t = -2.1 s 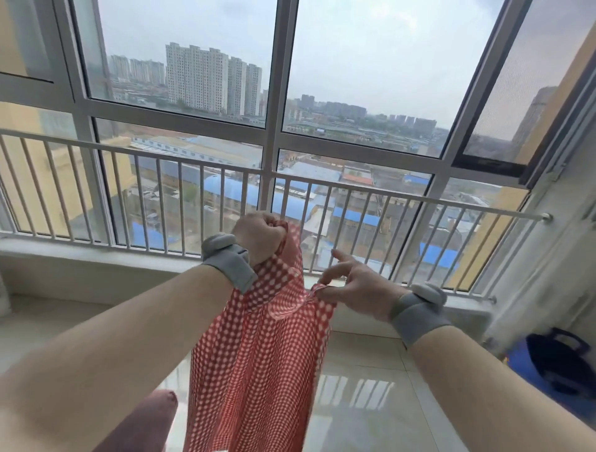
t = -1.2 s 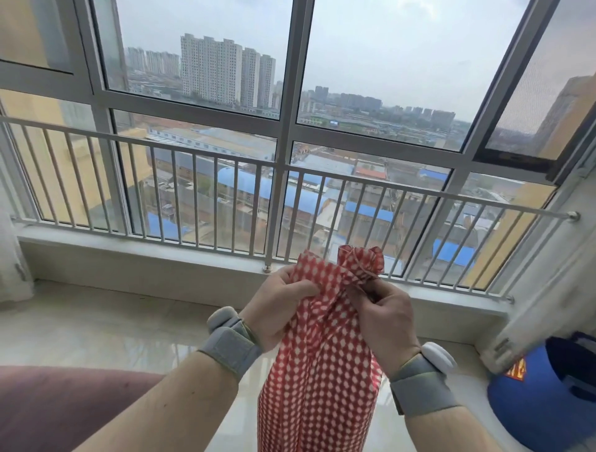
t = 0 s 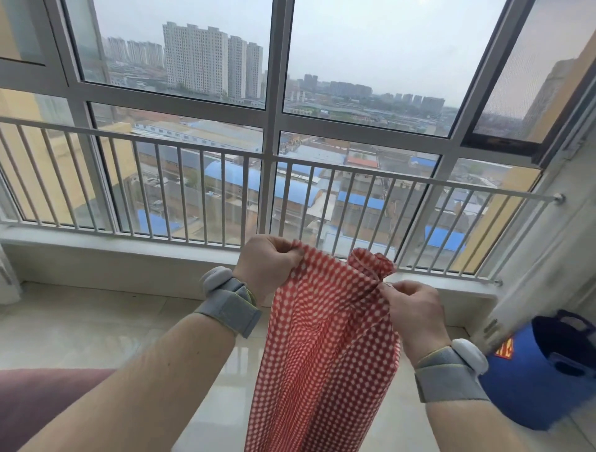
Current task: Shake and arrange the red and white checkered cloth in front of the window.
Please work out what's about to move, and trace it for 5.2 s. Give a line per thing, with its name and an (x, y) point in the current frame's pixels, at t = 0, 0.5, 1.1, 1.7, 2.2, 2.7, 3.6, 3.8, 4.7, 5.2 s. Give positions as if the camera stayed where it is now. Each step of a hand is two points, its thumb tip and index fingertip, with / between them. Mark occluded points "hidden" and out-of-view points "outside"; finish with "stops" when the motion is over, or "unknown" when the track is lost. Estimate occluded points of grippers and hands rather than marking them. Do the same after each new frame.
red and white checkered cloth: (321, 363) (325, 363) (301, 388) (303, 402) (302, 404) (300, 407) (297, 404) (297, 406) (289, 365) (276, 365)
left hand: (305, 247)/(306, 253) (325, 263)/(326, 261) (336, 291)/(340, 286) (332, 303)/(337, 301) (328, 293)/(335, 305) (328, 299)/(339, 304) (328, 301)/(335, 304) (336, 313)/(342, 306) (310, 255)/(322, 246) (293, 245)/(303, 241)
right hand: (377, 283)/(376, 291) (376, 300)/(379, 277) (334, 297)/(332, 300) (335, 294)/(340, 308) (333, 296)/(337, 308) (332, 300)/(336, 316) (330, 293)/(333, 313) (333, 291)/(336, 312) (320, 276)/(332, 286) (294, 267)/(315, 287)

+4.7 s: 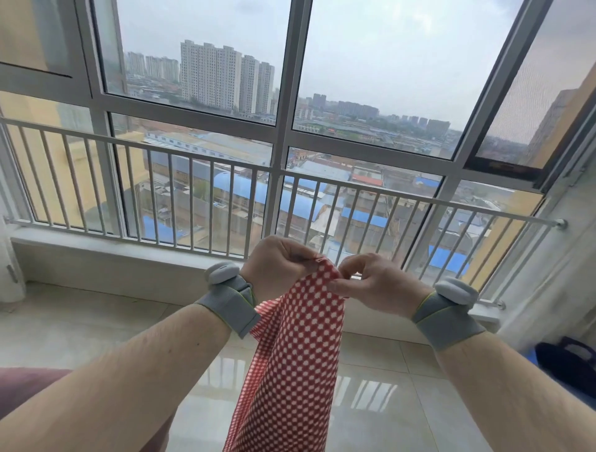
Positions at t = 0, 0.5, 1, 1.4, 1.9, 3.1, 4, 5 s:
red and white checkered cloth: (291, 368) (278, 368) (273, 361) (266, 356) (256, 353) (274, 355) (278, 354) (285, 344)
left hand: (315, 264)/(327, 256) (299, 253)/(309, 250) (277, 242)/(286, 235) (235, 232)/(238, 220) (209, 237)/(210, 231) (192, 245)/(192, 237) (195, 245)/(197, 240) (214, 235)/(211, 234)
right hand: (323, 284)/(335, 294) (300, 275)/(319, 294) (317, 317)/(323, 316) (354, 332)/(362, 323) (383, 325)/(384, 323) (388, 285)/(390, 285) (400, 277)/(401, 282) (404, 290)/(410, 290)

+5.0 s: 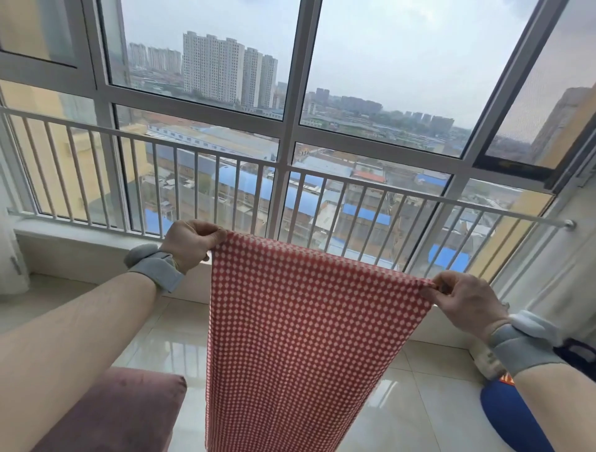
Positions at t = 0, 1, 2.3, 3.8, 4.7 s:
red and white checkered cloth: (298, 345) (305, 328) (307, 347) (298, 361) (293, 368)
left hand: (226, 233)/(223, 231) (237, 199)/(236, 195) (267, 200)/(261, 205) (323, 250)/(333, 246) (329, 255)/(333, 253)
right hand: (419, 292)/(427, 292) (434, 258)/(432, 261) (399, 251)/(387, 252) (320, 255)/(325, 265) (321, 255)/(330, 268)

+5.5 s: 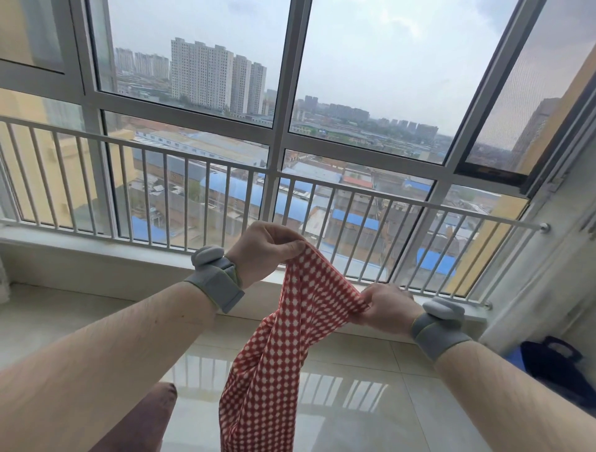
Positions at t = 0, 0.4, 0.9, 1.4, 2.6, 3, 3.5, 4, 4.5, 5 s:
red and white checkered cloth: (275, 359) (288, 343) (304, 314) (308, 321) (315, 338) (318, 328) (316, 331) (331, 323) (315, 313) (333, 306)
left hand: (299, 245)/(307, 244) (260, 222)/(265, 220) (274, 197)/(283, 193) (282, 208)/(297, 203) (273, 236)/(290, 226) (285, 217)/(293, 221) (285, 226)/(293, 228) (286, 210)/(299, 205) (278, 207)/(282, 216) (286, 214)/(294, 223)
right hand: (338, 314)/(352, 317) (341, 260)/(345, 258) (373, 217)/(378, 218) (379, 235)/(382, 236) (376, 254)/(377, 257) (378, 247)/(383, 253) (382, 259)/(388, 262) (395, 224)/(400, 239) (379, 223)/(393, 233) (379, 245)/(389, 217)

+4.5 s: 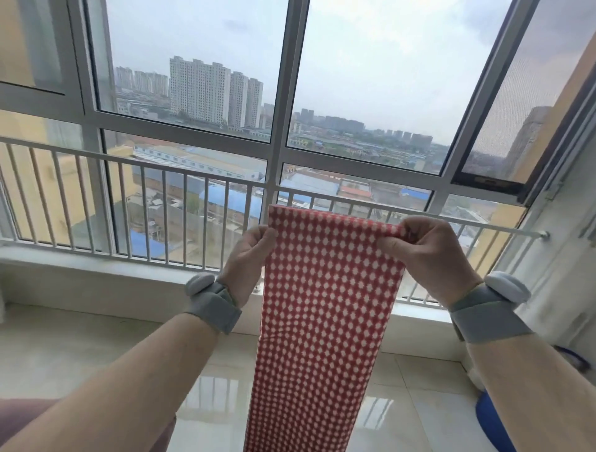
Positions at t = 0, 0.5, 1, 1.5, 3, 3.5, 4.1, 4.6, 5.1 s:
red and white checkered cloth: (319, 336) (337, 327) (316, 365) (316, 375) (329, 335) (325, 329) (306, 340) (297, 342) (272, 353)
left hand: (278, 228)/(282, 236) (287, 234)/(294, 243) (281, 246)/(285, 247) (283, 284)/(284, 265) (289, 213)/(291, 221) (282, 197)/(282, 206) (315, 233)/(315, 233) (290, 225)/(300, 237) (247, 234)/(252, 251)
right hand: (380, 241)/(395, 251) (381, 264)/(390, 235) (392, 281)/(381, 269) (378, 308)/(379, 285) (410, 240)/(405, 254) (410, 233)/(404, 248) (340, 217)/(346, 233) (322, 253)/(311, 233) (336, 256)/(332, 254)

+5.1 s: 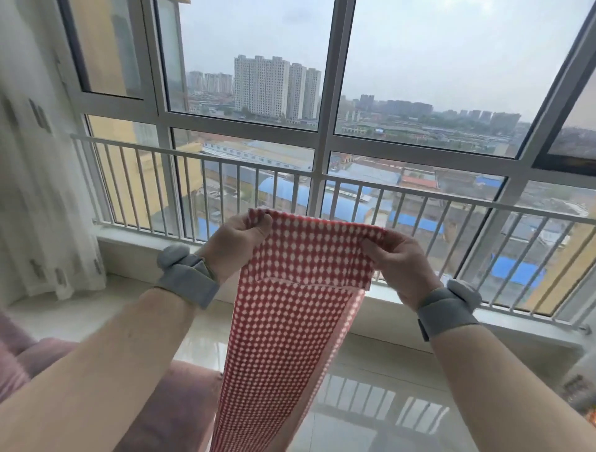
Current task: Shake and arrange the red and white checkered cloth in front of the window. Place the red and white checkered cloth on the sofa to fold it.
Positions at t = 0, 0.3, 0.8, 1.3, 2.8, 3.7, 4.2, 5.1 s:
red and white checkered cloth: (291, 331) (285, 371) outside (66, 450) outside outside stops
left hand: (270, 217)/(275, 233) (222, 268)/(223, 284) (104, 394)/(88, 368) outside outside outside outside outside
right hand: (362, 243)/(358, 240) (323, 257)/(320, 258) (230, 316)/(230, 323) (74, 340)/(78, 347) (79, 447)/(85, 450) outside outside (107, 442)/(115, 447)

